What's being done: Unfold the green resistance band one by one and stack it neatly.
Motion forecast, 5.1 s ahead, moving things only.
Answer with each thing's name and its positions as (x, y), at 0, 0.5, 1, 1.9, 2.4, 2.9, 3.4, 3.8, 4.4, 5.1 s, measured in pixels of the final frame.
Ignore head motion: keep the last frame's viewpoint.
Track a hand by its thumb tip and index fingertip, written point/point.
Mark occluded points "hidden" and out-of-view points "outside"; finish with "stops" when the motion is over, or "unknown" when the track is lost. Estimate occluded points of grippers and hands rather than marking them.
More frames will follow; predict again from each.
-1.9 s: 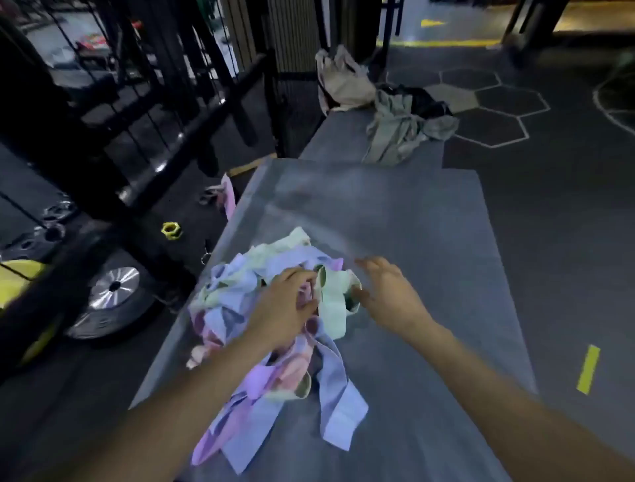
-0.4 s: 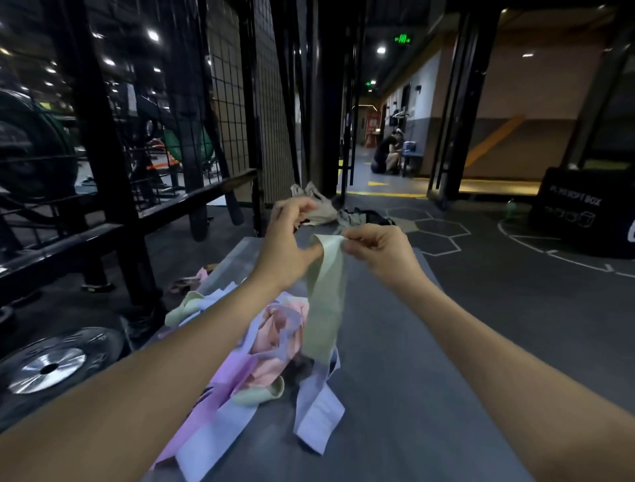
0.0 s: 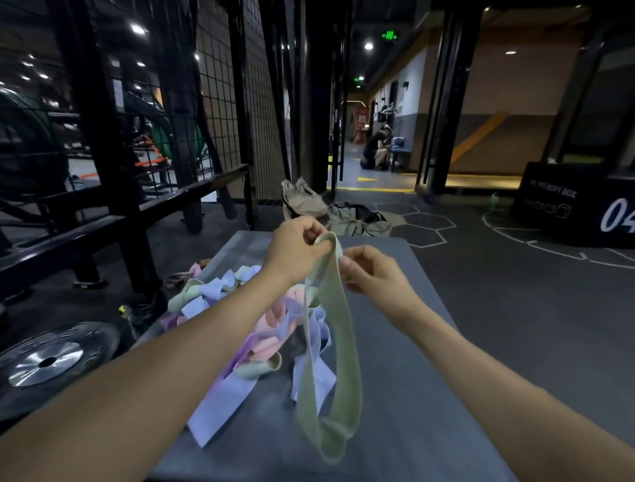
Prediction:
green resistance band: (335, 348) (334, 328) (331, 351) (379, 354) (392, 320) (391, 327) (386, 326) stops
green resistance band: hidden hidden hidden (313, 294) (313, 294) (313, 294) (313, 294) (313, 294) (293, 274) (287, 263)
left hand: (329, 240)/(328, 241) (321, 281)/(313, 285) (255, 288)/(262, 293) (312, 324)/(319, 317) (337, 301)/(335, 299) (330, 311)/(331, 308) (341, 321)/(347, 320) (302, 297)/(307, 289) (269, 296)/(273, 293) (281, 284)/(272, 268)
right hand: (337, 262)/(339, 259) (364, 291)/(360, 300) (397, 396)/(413, 403) (444, 365)/(441, 364) (455, 325)/(457, 325) (446, 322)/(450, 321) (434, 324)/(427, 323) (332, 309)/(335, 296) (301, 275)/(301, 277) (278, 221)/(282, 218)

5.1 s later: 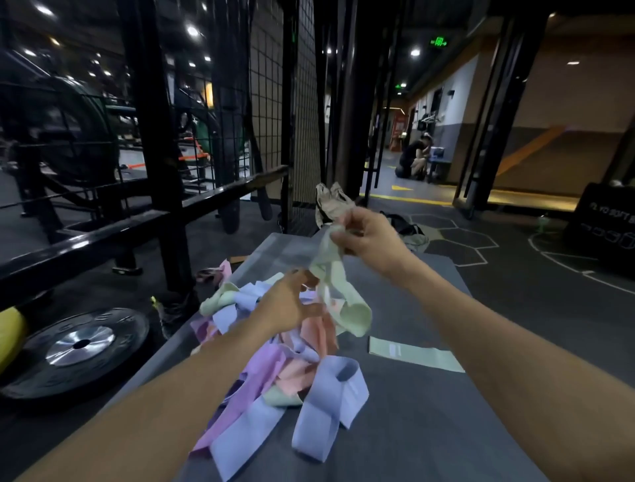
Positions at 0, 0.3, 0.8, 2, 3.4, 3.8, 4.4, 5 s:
green resistance band: (339, 283) (351, 310) (348, 348) (395, 385) (461, 435) (463, 372) (450, 356) (442, 354)
left hand: (325, 304)/(317, 284) (339, 297)/(334, 296) (331, 317)/(317, 338) (319, 416)/(320, 412) (363, 381)/(364, 378) (378, 342)/(377, 330) (370, 337)/(375, 333) (384, 357)/(389, 342)
right hand: (332, 234)/(339, 232) (345, 218)/(352, 215) (423, 292)/(423, 292) (462, 326)/(464, 332) (531, 449)/(538, 453) (534, 383)/(541, 378) (503, 359)/(507, 353) (444, 367)/(440, 340)

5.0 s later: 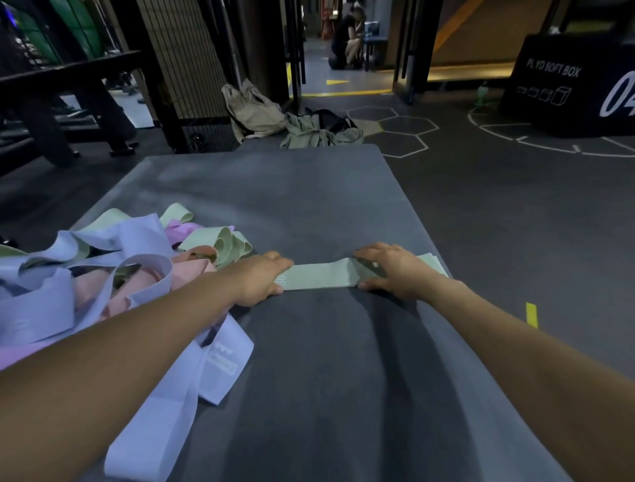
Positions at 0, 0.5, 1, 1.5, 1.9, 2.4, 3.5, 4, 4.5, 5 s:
green resistance band: (337, 274) (275, 283) stops
green resistance band: (218, 244) (218, 244) (218, 244) (161, 204) outside outside (311, 285) (361, 356) (370, 308) (353, 272)
left hand: (282, 288)/(290, 265) (270, 247)/(283, 235) (169, 241)/(174, 228) (130, 225)/(121, 201) outside outside (199, 219)/(203, 217) (241, 319)/(248, 309) (250, 278)/(256, 280) (248, 263)/(255, 266)
right hand: (356, 283)/(352, 248) (329, 265)/(325, 245) (217, 238)/(213, 216) (166, 179)/(171, 196) (29, 75)/(64, 107) (29, 3)/(21, 42) (421, 301)/(411, 295) (457, 351)/(449, 334) (470, 296)/(482, 298) (430, 251)/(440, 247)

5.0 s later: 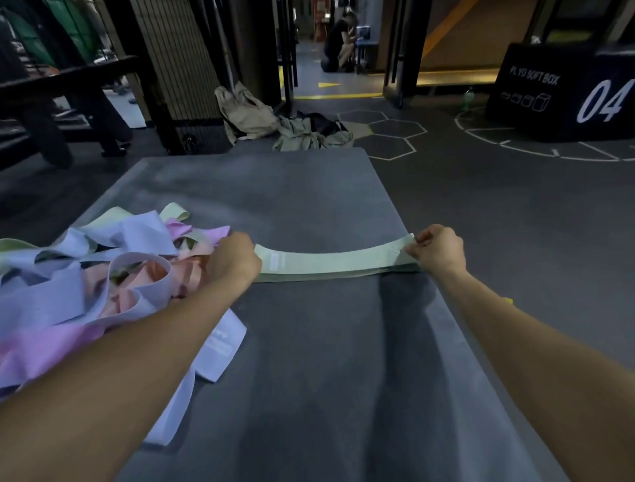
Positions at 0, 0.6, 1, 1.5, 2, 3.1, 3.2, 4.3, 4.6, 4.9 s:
green resistance band: (334, 261) (317, 265) (313, 266) (331, 276) stops
green resistance band: hidden hidden hidden hidden hidden outside outside (17, 380) (3, 419) (59, 391)
left hand: (242, 257)/(248, 260) (267, 273)/(266, 239) (265, 281)/(267, 262) (215, 223)/(224, 210) (147, 239)/(150, 223) (44, 159)/(46, 152) (80, 184)/(80, 172) (8, 301)/(18, 275) outside outside
right hand: (407, 245)/(416, 242) (359, 255)/(361, 228) (330, 277)/(326, 249) (268, 237)/(267, 225) (188, 238)/(194, 244) (53, 72)/(6, 60) (59, 90)/(4, 78) (212, 312)/(197, 298) (225, 343)/(207, 362) (241, 339)/(253, 333)

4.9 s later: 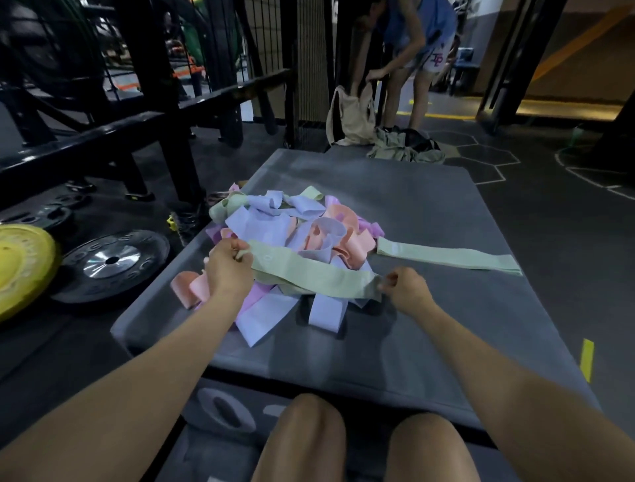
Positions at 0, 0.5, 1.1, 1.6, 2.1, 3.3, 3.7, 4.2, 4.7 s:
green resistance band: (313, 274) (317, 274) (443, 257) (458, 248) (455, 253) (447, 251) (458, 256) stops
green resistance band: (298, 285) (298, 285) (298, 285) (298, 285) (298, 285) (298, 285) (298, 285) (298, 285) (292, 247)
left hand: (244, 256)/(247, 249) (245, 247)/(242, 237) (356, 231)/(361, 227) (383, 226)/(377, 229) (377, 237)/(383, 238) (394, 243)/(401, 227) (335, 241)/(343, 237) (260, 287)/(270, 271) (264, 255)/(268, 241)
right hand: (382, 286)/(388, 285) (389, 282)/(388, 286) (509, 267)/(518, 265) (522, 249)/(525, 248) (518, 257)/(518, 254) (447, 257)/(446, 233) (364, 249)/(363, 240) (302, 289)/(310, 284) (299, 229)/(298, 234)

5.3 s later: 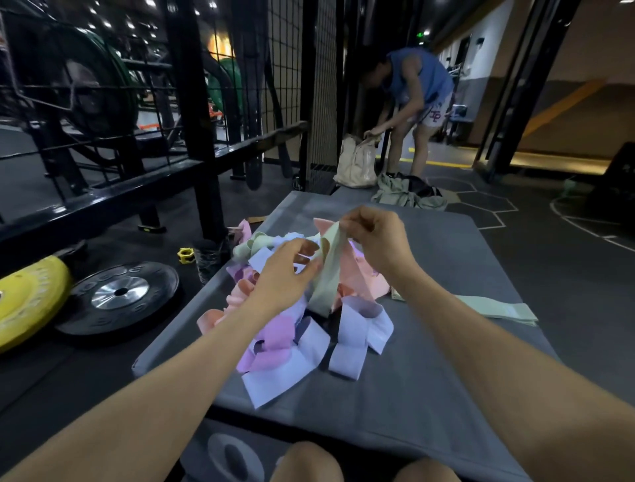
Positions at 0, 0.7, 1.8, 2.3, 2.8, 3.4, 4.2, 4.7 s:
green resistance band: (326, 270) (322, 282) (346, 279) (416, 337) (455, 381) (486, 371) (491, 338) (470, 300)
left hand: (321, 257)/(319, 250) (294, 218)/(299, 228) (278, 225)/(286, 235) (341, 299)/(340, 299) (383, 332)/(386, 323) (474, 348)/(470, 318) (413, 324)/(413, 325) (403, 279)/(404, 275)
right hand: (345, 224)/(343, 227) (346, 237)/(343, 234) (408, 267)/(407, 271) (475, 336)/(494, 354) (515, 379)/(497, 366) (495, 327)/(494, 339) (583, 355)/(585, 347) (545, 307)/(546, 305)

